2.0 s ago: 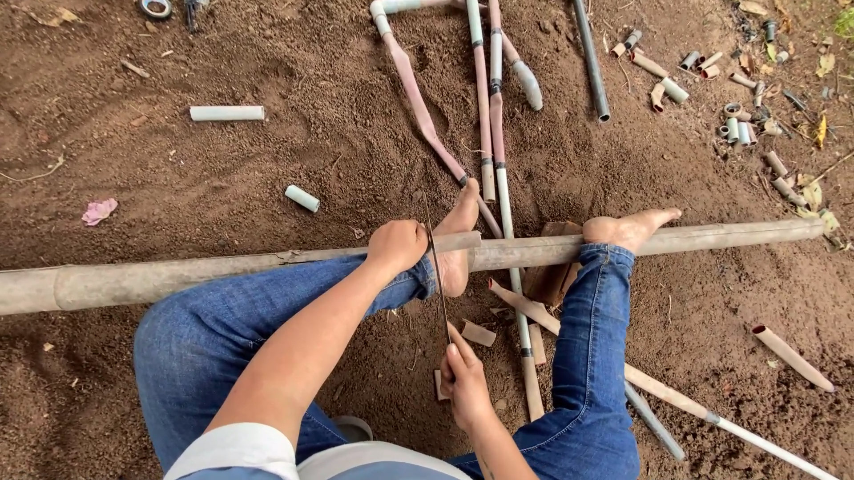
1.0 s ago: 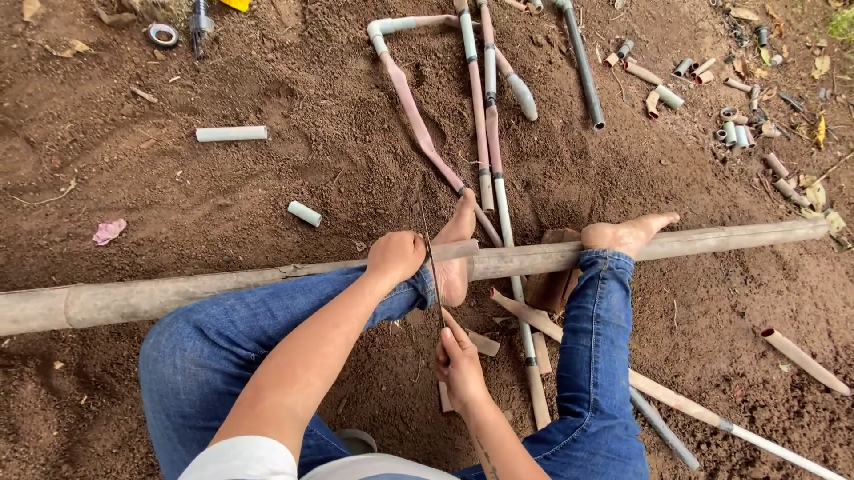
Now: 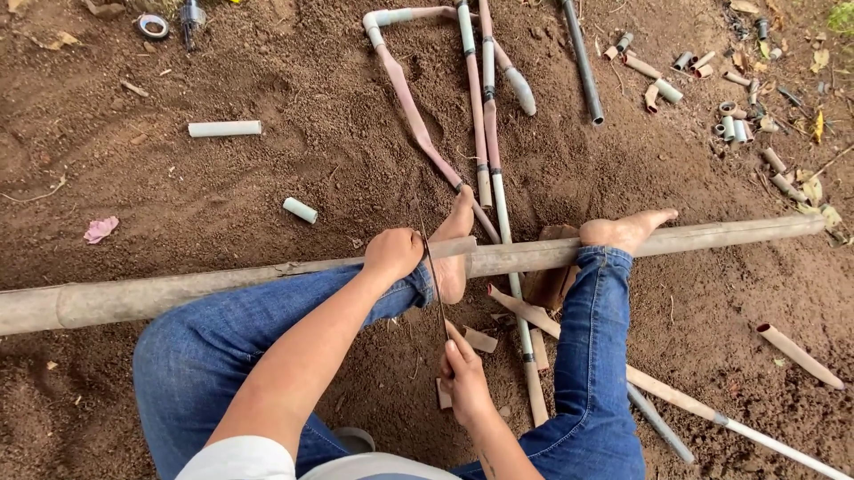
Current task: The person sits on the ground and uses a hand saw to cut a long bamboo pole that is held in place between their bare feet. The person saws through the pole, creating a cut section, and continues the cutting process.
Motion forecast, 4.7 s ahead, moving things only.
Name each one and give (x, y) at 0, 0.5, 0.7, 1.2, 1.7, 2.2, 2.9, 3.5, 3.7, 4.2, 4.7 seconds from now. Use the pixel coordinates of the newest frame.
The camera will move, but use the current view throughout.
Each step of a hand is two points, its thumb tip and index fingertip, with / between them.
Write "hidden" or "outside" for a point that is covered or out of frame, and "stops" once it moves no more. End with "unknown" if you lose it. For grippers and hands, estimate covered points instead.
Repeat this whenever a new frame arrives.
hacksaw blade with black taped handle: (436, 283) (441, 308) (432, 262) (435, 275) (441, 304) (440, 304) (437, 292) (440, 283) (434, 257) (435, 267) (438, 280)
right hand: (448, 344)/(444, 322) (450, 363)/(445, 341) (445, 328)/(441, 306) (447, 339)/(443, 318) (451, 361)/(446, 339) (450, 367)/(445, 343) (450, 355)/(446, 334) (455, 357)/(449, 336) (449, 326)/(443, 308) (452, 335)/(438, 322) (453, 347)/(439, 334)

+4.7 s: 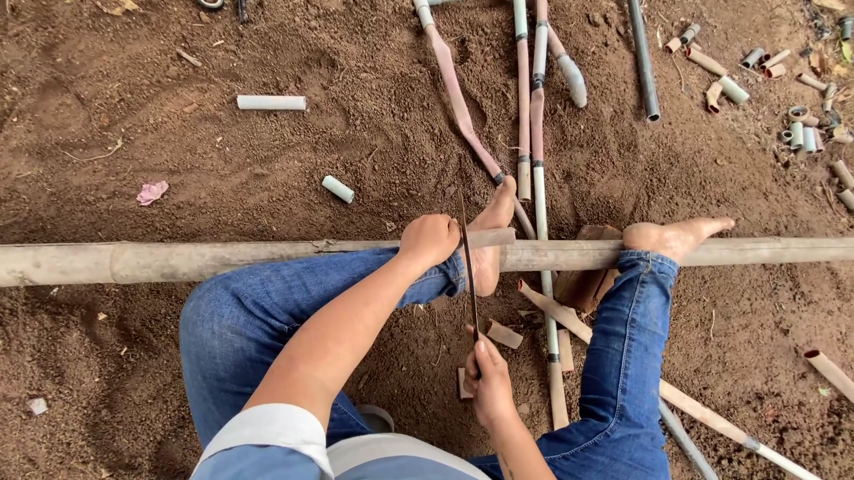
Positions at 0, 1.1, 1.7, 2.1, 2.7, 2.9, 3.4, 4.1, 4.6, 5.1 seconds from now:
hacksaw blade with black taped handle: (470, 273) (470, 295) (468, 292) (493, 267) (543, 145) (517, 158) (577, 250) (514, 258) (488, 240) (408, 229)
short grey-beige pipe piece: (484, 239) (488, 241) (489, 243) (484, 244) (507, 206) (509, 210) (594, 312) (565, 344) (493, 301) (493, 301)
left hand: (450, 222)/(444, 242) (450, 226)/(446, 243) (448, 224)/(446, 245) (443, 227)/(440, 247) (471, 204)/(464, 201) (469, 206)/(461, 201) (475, 243)/(446, 233) (383, 200)/(373, 180) (387, 221)/(380, 227) (383, 223)/(384, 221)
right hand: (479, 343)/(465, 328) (477, 359)/(461, 345) (474, 357)/(459, 344) (498, 341)/(480, 328) (487, 212)/(527, 203) (488, 212)/(525, 197) (544, 286)/(576, 275) (503, 315)/(517, 289) (492, 303)/(496, 291) (445, 305)/(441, 265)

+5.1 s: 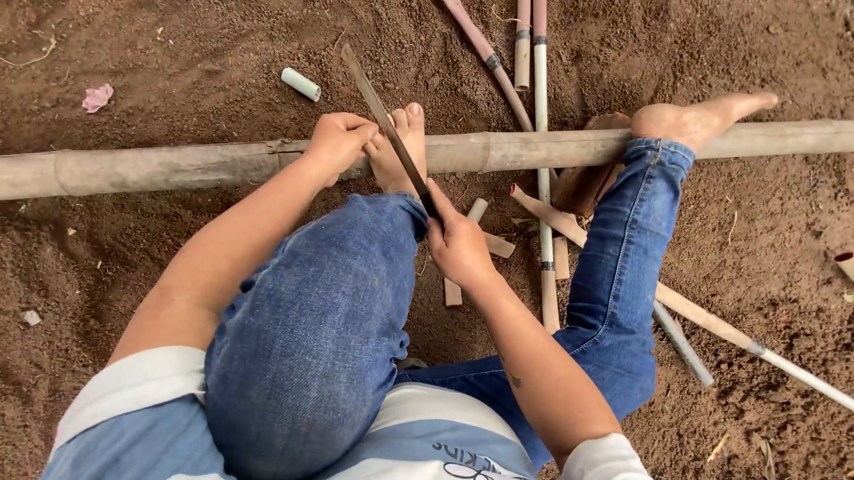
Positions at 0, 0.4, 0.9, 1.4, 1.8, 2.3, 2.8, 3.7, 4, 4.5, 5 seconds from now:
hacksaw blade with black taped handle: (391, 133) (389, 143) (387, 144) (386, 144) (411, 102) (302, 74) (316, 56) (323, 59) (321, 59) (329, 57) (330, 58)
left hand: (371, 130)/(375, 130) (371, 132)/(376, 131) (372, 134)/(377, 134) (367, 135)/(374, 135) (366, 134)/(373, 132) (370, 149)/(369, 138) (368, 147)/(372, 137) (367, 152)/(372, 140) (370, 149)/(368, 142) (367, 141)/(368, 137) (370, 155)/(369, 141)
right hand: (432, 223)/(430, 177) (431, 228)/(424, 184) (424, 221)/(417, 180) (426, 226)/(420, 185) (431, 208)/(436, 161) (379, 138)/(378, 120) (378, 138)/(381, 130) stops

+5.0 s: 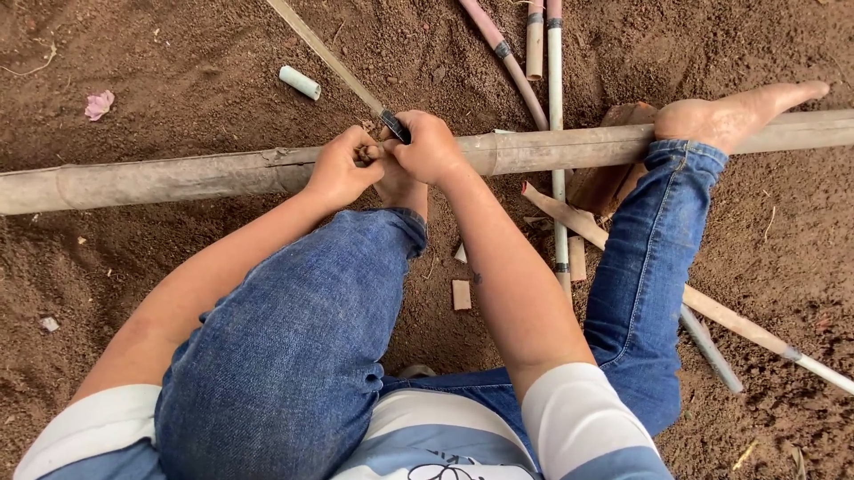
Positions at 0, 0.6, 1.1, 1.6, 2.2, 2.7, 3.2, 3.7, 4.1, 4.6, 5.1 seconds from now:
hacksaw blade with black taped handle: (332, 63) (330, 66) (328, 67) (347, 65) (701, 236) (559, 189) (540, 203) (560, 206) (563, 217) (571, 222) (572, 220)
short grey-beige pipe piece: (460, 253) (460, 253) (460, 253) (460, 253) (460, 253) (460, 253) (535, 247) (582, 321) (617, 372) (702, 446) (672, 405)
left hand: (378, 164)/(377, 150) (374, 164)/(376, 150) (374, 159)/(375, 150) (378, 144)/(380, 150) (380, 146)/(373, 149) (364, 147)/(363, 148) (376, 157)/(370, 162) (390, 148)/(386, 156) (386, 140)/(379, 147) stops
right hand: (387, 150)/(393, 143) (386, 151)/(393, 144) (388, 152)/(391, 146) (394, 148)/(396, 134) (588, 261)/(587, 256) (493, 256)/(491, 253) (472, 257)/(476, 269) (488, 268)/(486, 267) (499, 276)/(501, 273) (506, 279)/(509, 277) (509, 278)/(513, 274)

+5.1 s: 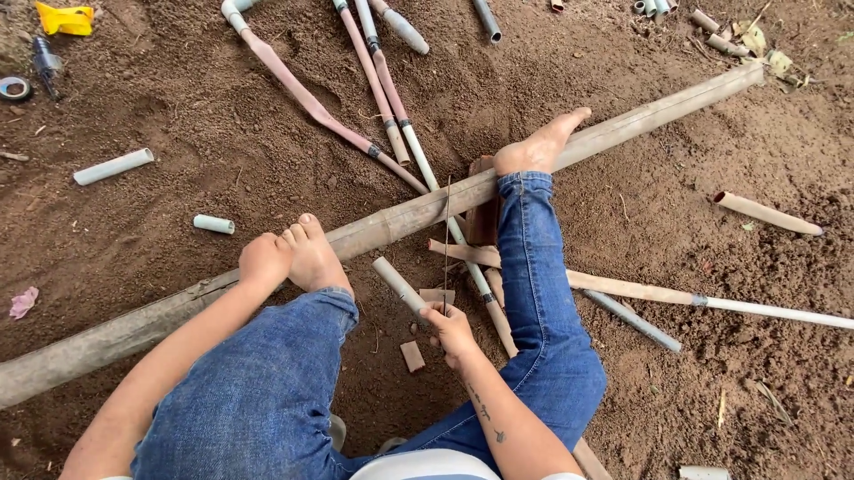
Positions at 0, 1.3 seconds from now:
hacksaw blade with black taped handle: (447, 247) (464, 249)

